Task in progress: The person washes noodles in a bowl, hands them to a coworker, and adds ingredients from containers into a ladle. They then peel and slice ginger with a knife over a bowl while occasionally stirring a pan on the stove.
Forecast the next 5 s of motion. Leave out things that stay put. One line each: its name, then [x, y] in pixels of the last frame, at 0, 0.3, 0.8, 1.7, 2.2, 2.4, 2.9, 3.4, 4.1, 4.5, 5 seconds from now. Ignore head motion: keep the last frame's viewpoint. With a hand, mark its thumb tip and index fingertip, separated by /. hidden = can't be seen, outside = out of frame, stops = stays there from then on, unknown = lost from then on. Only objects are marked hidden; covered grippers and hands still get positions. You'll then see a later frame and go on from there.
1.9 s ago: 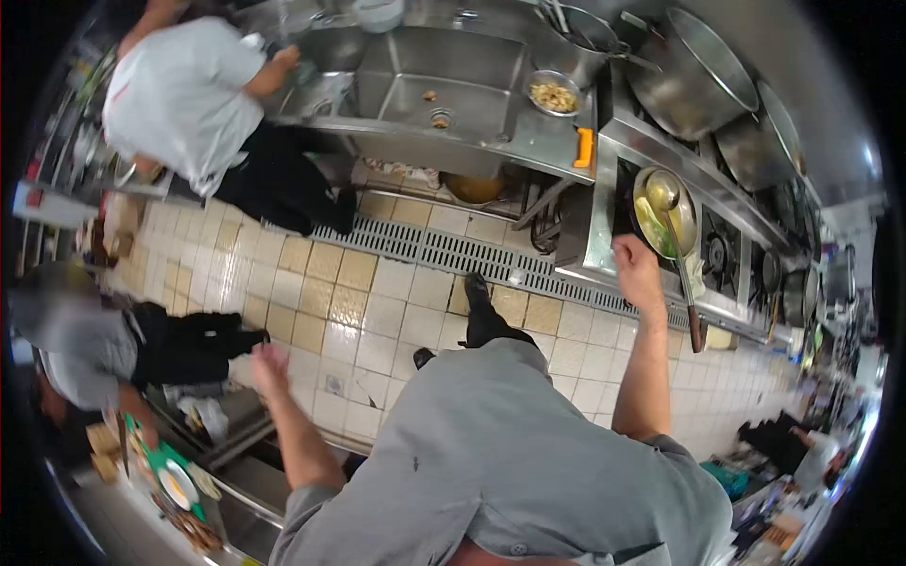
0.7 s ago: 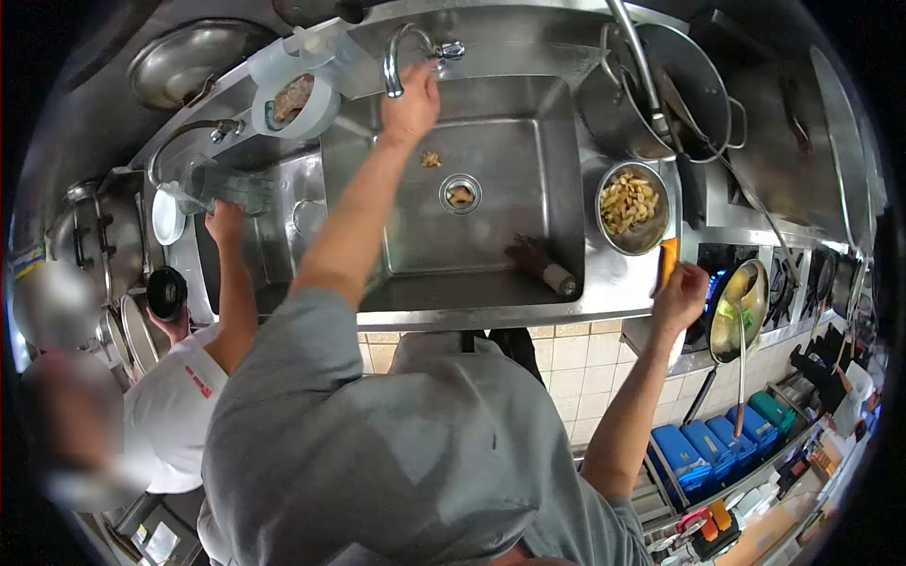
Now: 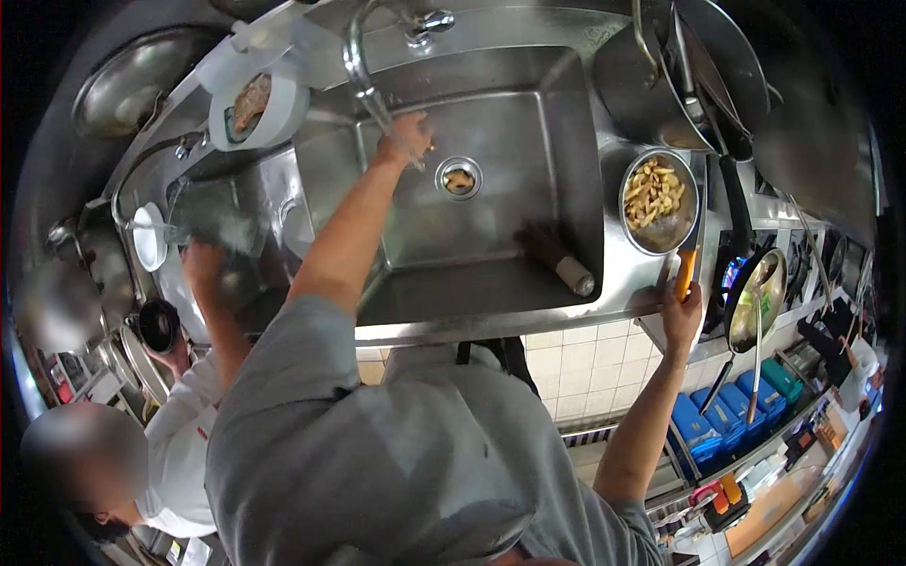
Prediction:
large knife with orange handle: [692, 246] [680, 242] [682, 235] [683, 334] [688, 323] [682, 331] [649, 335] [594, 362] [627, 333] [609, 346] [631, 324]
small steel bowl of ginger pieces: [658, 201] [658, 201] [658, 201] [664, 211] [644, 296] stops
knobby piece of ginger: [429, 146] hidden hidden hidden [553, 250] [569, 263] [591, 281] [612, 311] [615, 305] stops
left hand: [435, 118]/[429, 111] [434, 147]/[432, 143] [454, 111]/[461, 114] [633, 196]/[614, 191] [604, 272]/[598, 258] [607, 322]/[620, 293] [615, 348]/[633, 320] [635, 378]/[648, 351] [641, 373]/[655, 356] [648, 372]/[655, 341] [646, 351]/[656, 347]
right hand: [669, 288]/[684, 275] [676, 284]/[690, 278] [677, 284]/[691, 278] [643, 382]/[647, 374] [665, 374]/[670, 371] [658, 370]/[659, 368] [633, 381]/[640, 374] [626, 406]/[643, 405] [643, 388]/[656, 382] [640, 392]/[651, 390] [650, 376]/[658, 367]

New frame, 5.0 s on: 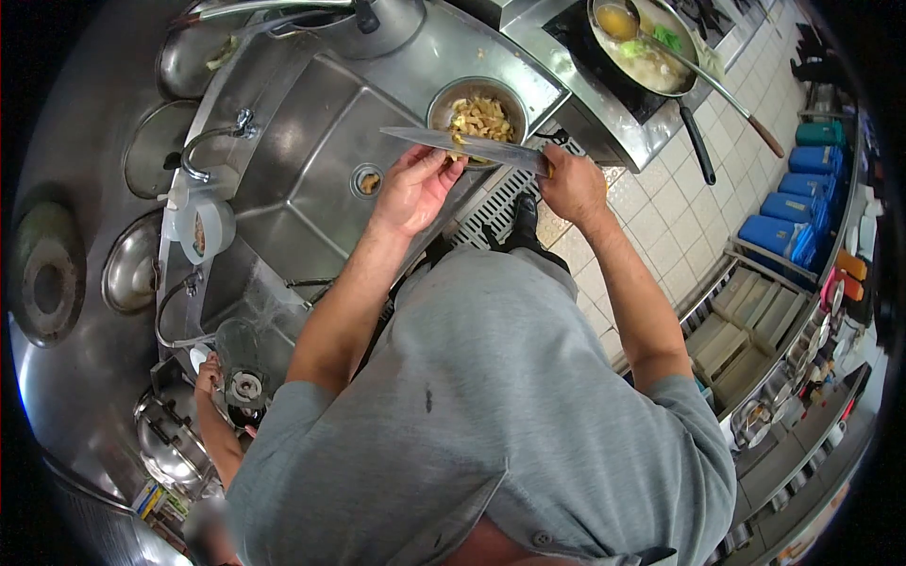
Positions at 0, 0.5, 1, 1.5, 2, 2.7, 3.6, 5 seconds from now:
large knife with orange handle: [486, 150] [526, 154] [440, 166] [500, 157] [521, 156] [436, 164] [469, 156] [459, 163]
knobby piece of ginger: [456, 147] [454, 145] [462, 146] [436, 156] [455, 159] [455, 140] [444, 147] hidden
right hand: [548, 171]/[550, 158] [571, 180]/[575, 174] [519, 179]/[525, 167] [551, 178]/[554, 168] [569, 185]/[567, 174] [509, 179]/[514, 164] [525, 171]/[528, 162] [527, 180]/[529, 169]

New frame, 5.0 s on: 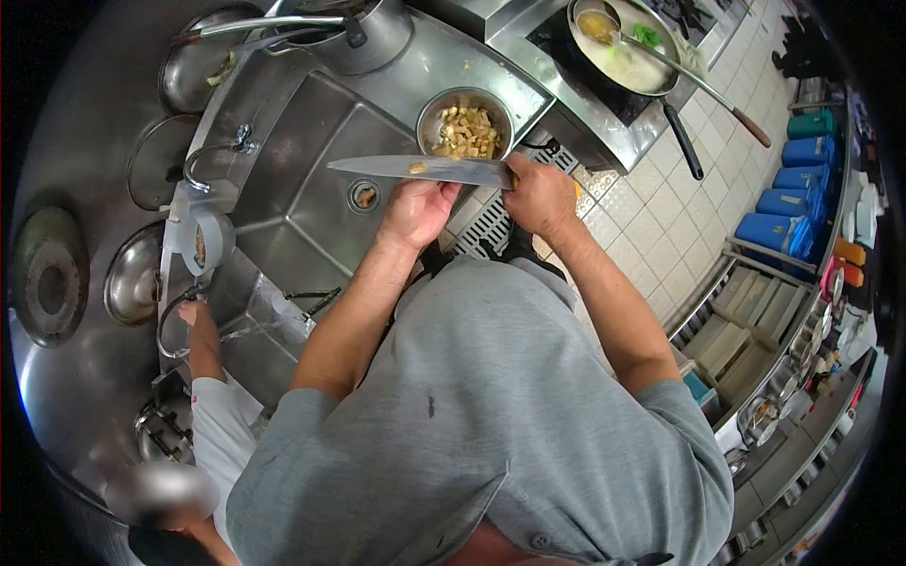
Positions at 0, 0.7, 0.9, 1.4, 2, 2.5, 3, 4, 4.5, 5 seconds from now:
large knife with orange handle: [447, 170] [444, 163] [505, 150] [577, 157] [616, 187] [501, 92] [493, 84] stops
knobby piece of ginger: hidden hidden [441, 162] [461, 140] hidden hidden hidden hidden hidden hidden
broken-off chunk of ginger: hidden [504, 69] [504, 69] [504, 69] [480, 91] [458, 112] [381, 194] hidden hidden [394, 192]
left hand: [434, 160]/[445, 149] [444, 160]/[449, 147] [435, 162]/[442, 148] [462, 159]/[464, 121] [510, 65]/[501, 58] [459, 126]/[450, 113] [389, 198]/[379, 192] [434, 174]/[422, 166] [427, 170]/[423, 170] [390, 159]/[392, 159]
right hand: [513, 182]/[514, 172] [513, 175]/[514, 164] [545, 172]/[550, 163] [618, 185]/[629, 181] [623, 234]/[628, 234] [529, 109]/[540, 102] [729, 118]/[733, 104] [712, 145]/[719, 137] [707, 131]/[728, 107] [577, 117]/[583, 97]

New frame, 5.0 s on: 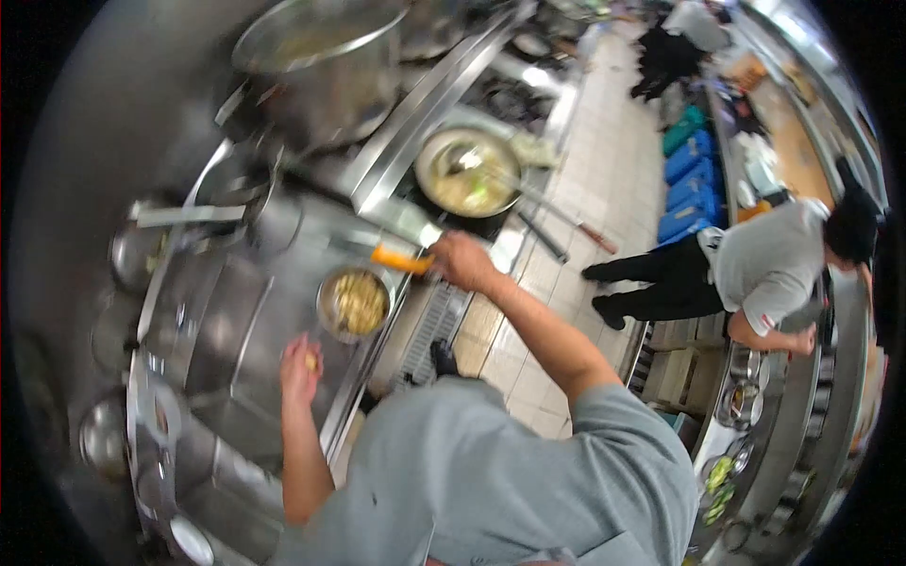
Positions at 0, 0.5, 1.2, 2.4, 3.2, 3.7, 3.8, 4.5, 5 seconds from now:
large knife with orange handle: [371, 253] [352, 253] [396, 311] [356, 336] [363, 322] [371, 315] [370, 314] [356, 348] [354, 362]
broken-off chunk of ginger: [310, 362] [300, 345] [316, 334] [315, 337] [248, 378] [231, 389] [231, 389] [263, 352] [276, 343]
left hand: [302, 335]/[304, 334] [296, 344]/[298, 320] [322, 335]/[318, 309] [313, 343]/[319, 327] [328, 334]/[329, 327] [283, 373]/[272, 376] [273, 372]/[263, 377] [265, 354]/[262, 350] [276, 345]/[274, 332]
right hand: [437, 261]/[439, 241] [393, 268]/[397, 257] [400, 331]/[406, 321] [399, 332]/[401, 323] [409, 332]/[410, 321] [410, 343]/[423, 339] [407, 347]/[418, 344] [384, 373]/[400, 365] [400, 375]/[407, 364]

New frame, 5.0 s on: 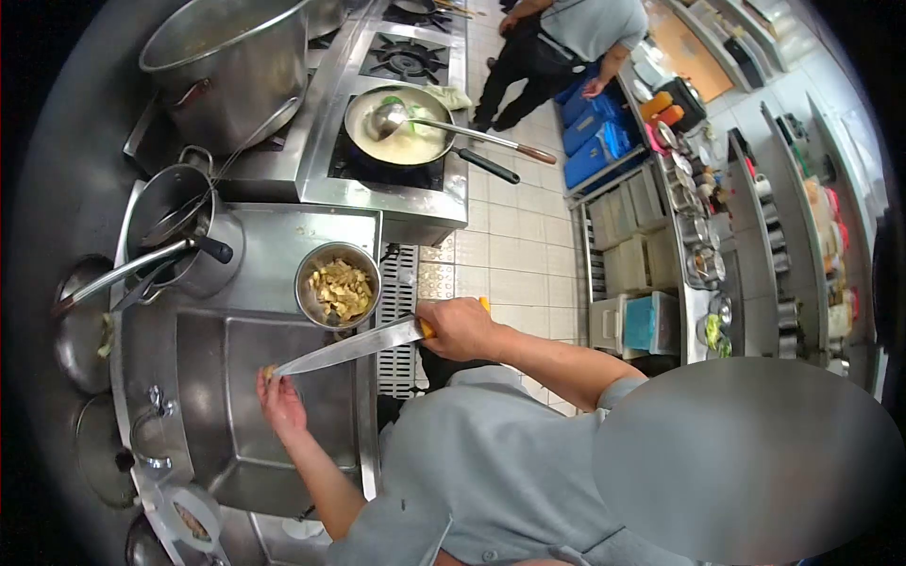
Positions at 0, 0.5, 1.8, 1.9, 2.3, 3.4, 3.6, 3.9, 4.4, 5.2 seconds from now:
large knife with orange handle: [375, 341] [347, 355] [346, 333] [347, 332] [355, 298] [373, 268] [352, 297] [342, 308] [368, 258] [336, 319]
broken-off chunk of ginger: [270, 372] [351, 305] [361, 288] [361, 289] [358, 290] [350, 291] [343, 281] [346, 279] [343, 285] [346, 274]
left hand: [270, 376]/[261, 364] [343, 318]/[324, 297] [346, 305]/[341, 289] [346, 307]/[340, 291] [352, 302]/[344, 289] [344, 300]/[334, 282] [343, 294]/[333, 279] [350, 294]/[335, 280] [338, 297]/[326, 277] [335, 294]/[321, 273]
right hand: [428, 332]/[429, 318] [400, 321]/[398, 304] [398, 302]/[395, 286] [398, 300]/[392, 286] [405, 279]/[402, 268] [413, 263]/[411, 254] [405, 278]/[403, 269] [396, 287]/[393, 274] [413, 259]/[413, 251] [387, 290]/[388, 276]

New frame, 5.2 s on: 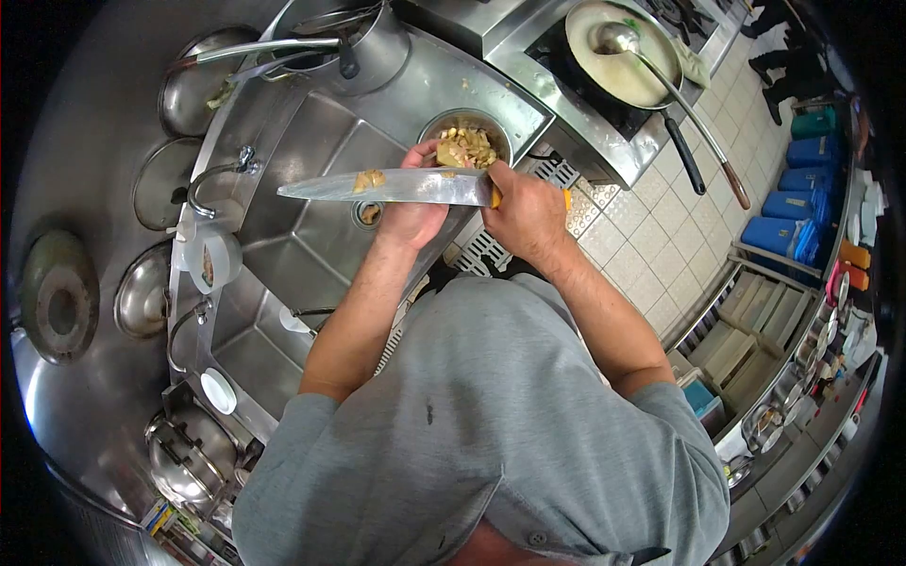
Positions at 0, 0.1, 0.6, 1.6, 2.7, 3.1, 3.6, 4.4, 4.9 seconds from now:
large knife with orange handle: [422, 187] [422, 186] [463, 171] [500, 161] [502, 162] [491, 158] [557, 171] [456, 211] [413, 199]
broken-off chunk of ginger: [452, 154] [451, 154] [432, 154] [445, 168] [444, 173] [449, 179] [492, 180] [465, 149] [449, 165]
left hand: [433, 165]/[440, 136] [431, 164]/[440, 140] [418, 167]/[425, 147] [440, 172]/[450, 150] [435, 177]/[440, 149] [444, 181]/[448, 155] [488, 189]/[499, 140] [456, 162]/[456, 128] [430, 186]/[440, 143]
right hand: [491, 194]/[500, 182] [491, 195]/[499, 182] [522, 185]/[527, 175] [533, 186]/[540, 177] [543, 184]/[549, 175] [545, 184]/[549, 173] [597, 182]/[601, 180] [522, 220]/[534, 205] [489, 207]/[500, 190]

